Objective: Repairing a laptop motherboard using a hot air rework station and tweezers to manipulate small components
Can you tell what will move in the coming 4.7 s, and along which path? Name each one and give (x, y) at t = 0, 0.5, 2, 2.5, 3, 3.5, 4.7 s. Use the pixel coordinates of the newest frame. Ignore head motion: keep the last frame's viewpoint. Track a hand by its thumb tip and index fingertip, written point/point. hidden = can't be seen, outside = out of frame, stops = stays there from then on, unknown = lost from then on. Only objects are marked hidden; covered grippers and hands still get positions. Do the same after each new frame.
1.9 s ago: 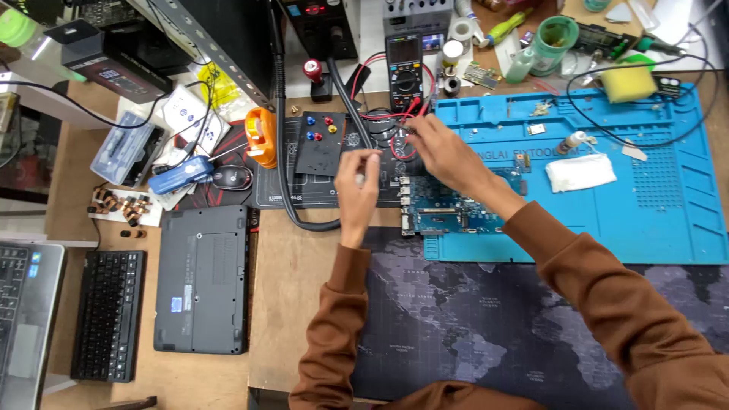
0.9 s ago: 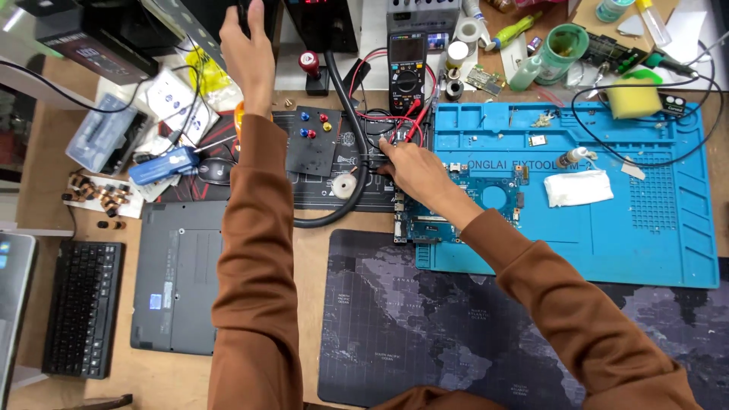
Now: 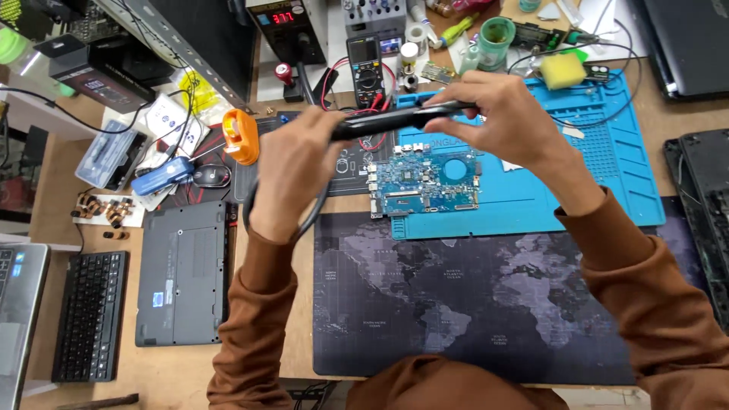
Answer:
black hot air gun handpiece: (393, 120) (455, 138) (368, 176) (358, 181) (387, 175) (329, 177) (309, 188)
metal tweezers: (439, 108) (466, 128) (483, 161) (525, 177) (532, 166) (495, 203) (514, 183)
left hand: (347, 140)/(344, 115) (374, 169)/(358, 132) (348, 169)/(358, 165) (343, 171)/(342, 167) (386, 163)/(372, 159) (316, 165)/(300, 161) (297, 178)/(281, 175)
right hand: (430, 128)/(429, 106) (464, 154)/(473, 129) (451, 169)/(446, 143) (523, 169)/(519, 152) (531, 167)/(520, 163) (486, 198)/(483, 188) (510, 180)/(501, 174)

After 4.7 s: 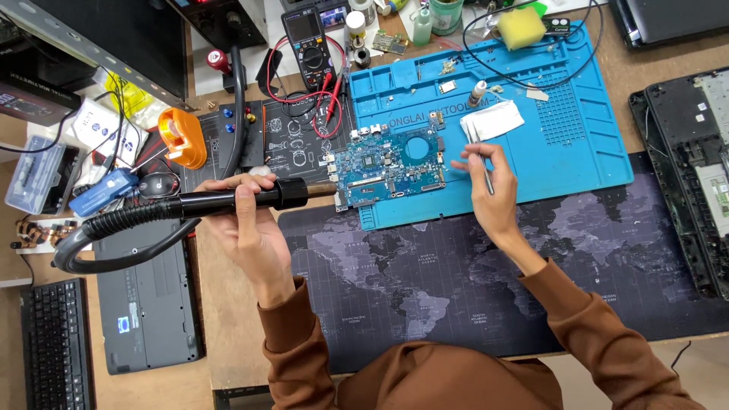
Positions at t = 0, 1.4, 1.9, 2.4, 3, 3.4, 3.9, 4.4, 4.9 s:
black hot air gun handpiece: (253, 198) (162, 234) (138, 231) (138, 232) (146, 241) (251, 217) (262, 173) stops
metal tweezers: (481, 159) (331, 146) (257, 94) (234, 94) (262, 79) (449, 112) (524, 131) (542, 140) (510, 141)
dark PCB holder plate with colored knobs: (239, 133) (239, 133) (237, 141) (240, 145) (266, 122) (402, 148) (469, 159) (476, 163) (455, 170)
left hand: (240, 186)/(221, 186) (164, 219)/(137, 222) (127, 225)/(102, 222) (125, 227)/(102, 224) (140, 233)/(114, 231) (248, 193)/(231, 194) (239, 151)/(236, 160) (251, 146)/(243, 157) (250, 147)/(242, 157)
right hand: (475, 156)/(466, 150) (303, 154)/(316, 150) (247, 174)/(257, 132) (249, 176)/(243, 119) (260, 179)/(271, 104) (388, 189)/(432, 151) (448, 196)/(496, 164) (462, 178)/(512, 163) (447, 177)/(483, 165)

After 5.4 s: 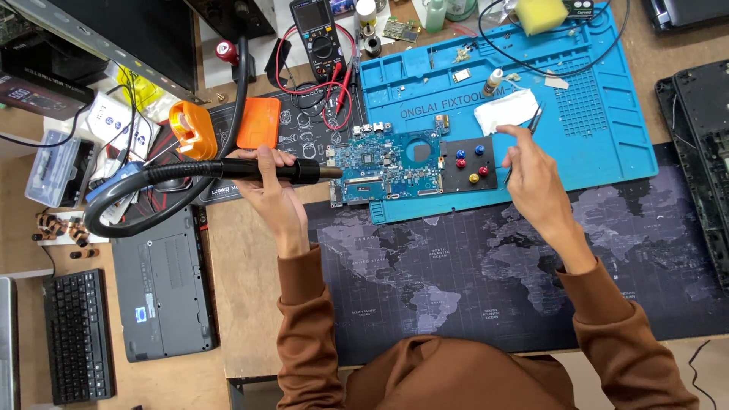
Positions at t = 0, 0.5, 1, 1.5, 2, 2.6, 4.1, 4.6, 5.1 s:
black hot air gun handpiece: (277, 171) (312, 164) (327, 133) (328, 97) (327, 98) (332, 121) (417, 121) stops
metal tweezers: (531, 128) (491, 151) (466, 79) (447, 61) (431, 58) (470, 104) (486, 164) (489, 165) (480, 165)
left hand: (260, 148)/(253, 157) (299, 143)/(289, 152) (317, 109)/(307, 117) (322, 72)/(311, 81) (321, 75)/(311, 84) (324, 94)/(314, 105) (450, 127)/(447, 130) (447, 125)/(445, 131) (444, 127)/(442, 135)
right hand: (515, 155)/(499, 130) (497, 157)/(489, 149) (460, 86)/(452, 74) (446, 62)/(441, 55) (430, 54)/(425, 55) (469, 100)/(466, 99) (482, 165)/(477, 163) (485, 165)/(479, 164) (480, 166)/(472, 164)

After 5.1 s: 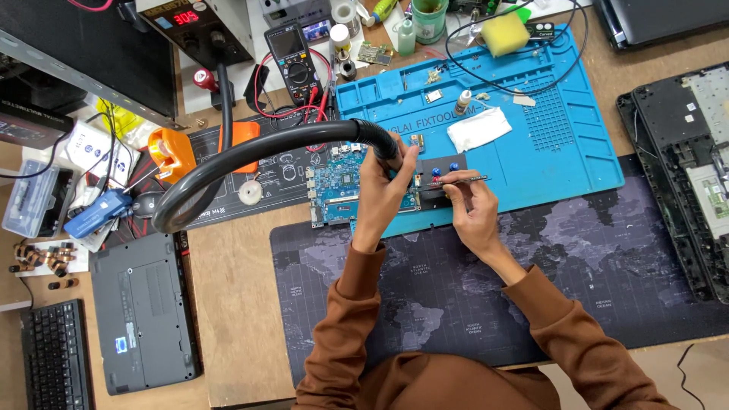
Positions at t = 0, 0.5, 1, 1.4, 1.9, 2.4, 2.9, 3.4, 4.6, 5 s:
black hot air gun handpiece: (383, 146) (385, 144) (384, 145) (381, 142) (380, 143) (379, 144) (353, 156) (315, 113) (305, 116) (301, 130)
metal tweezers: (452, 181) (453, 181) (451, 184) (450, 183) (449, 184) (451, 183) (465, 163) (406, 87) (399, 88) (422, 100)
left hand: (412, 147)/(411, 155) (415, 149)/(414, 156) (416, 149)/(414, 157) (413, 148)/(411, 152) (413, 149)/(411, 153) (412, 147)/(409, 152) (376, 136)/(366, 141) (311, 88)/(300, 99) (309, 95)/(299, 104) (305, 109)/(295, 119)
right hand: (452, 182)/(444, 181) (450, 182)/(443, 180) (450, 184)/(444, 180) (446, 186)/(441, 181) (447, 184)/(440, 181) (446, 184)/(441, 179) (458, 165)/(453, 161) (403, 86)/(402, 83) (396, 86)/(394, 83) (430, 95)/(429, 95)

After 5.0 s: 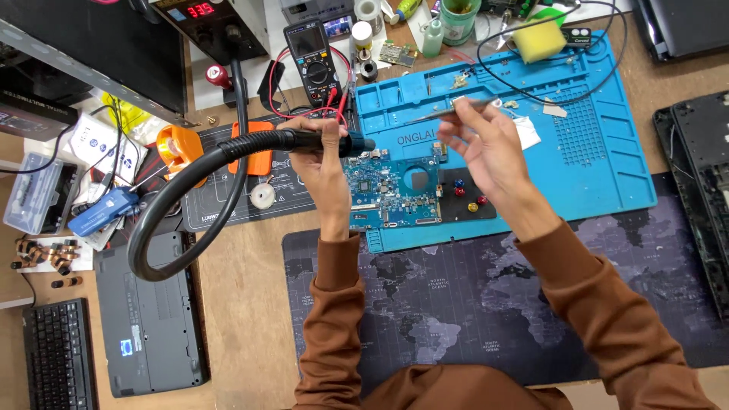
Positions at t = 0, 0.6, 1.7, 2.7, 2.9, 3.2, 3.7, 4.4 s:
black hot air gun handpiece: (326, 141) (364, 183) (424, 153) (417, 155) stops
metal tweezers: (452, 110) (493, 175) (479, 197) stops
left hand: (331, 119)/(319, 128) (373, 158)/(362, 163) (458, 163)/(451, 166) (449, 164)/(444, 170) stops
right hand: (462, 107)/(458, 105) (493, 175)/(494, 171) (472, 194)/(471, 192) stops

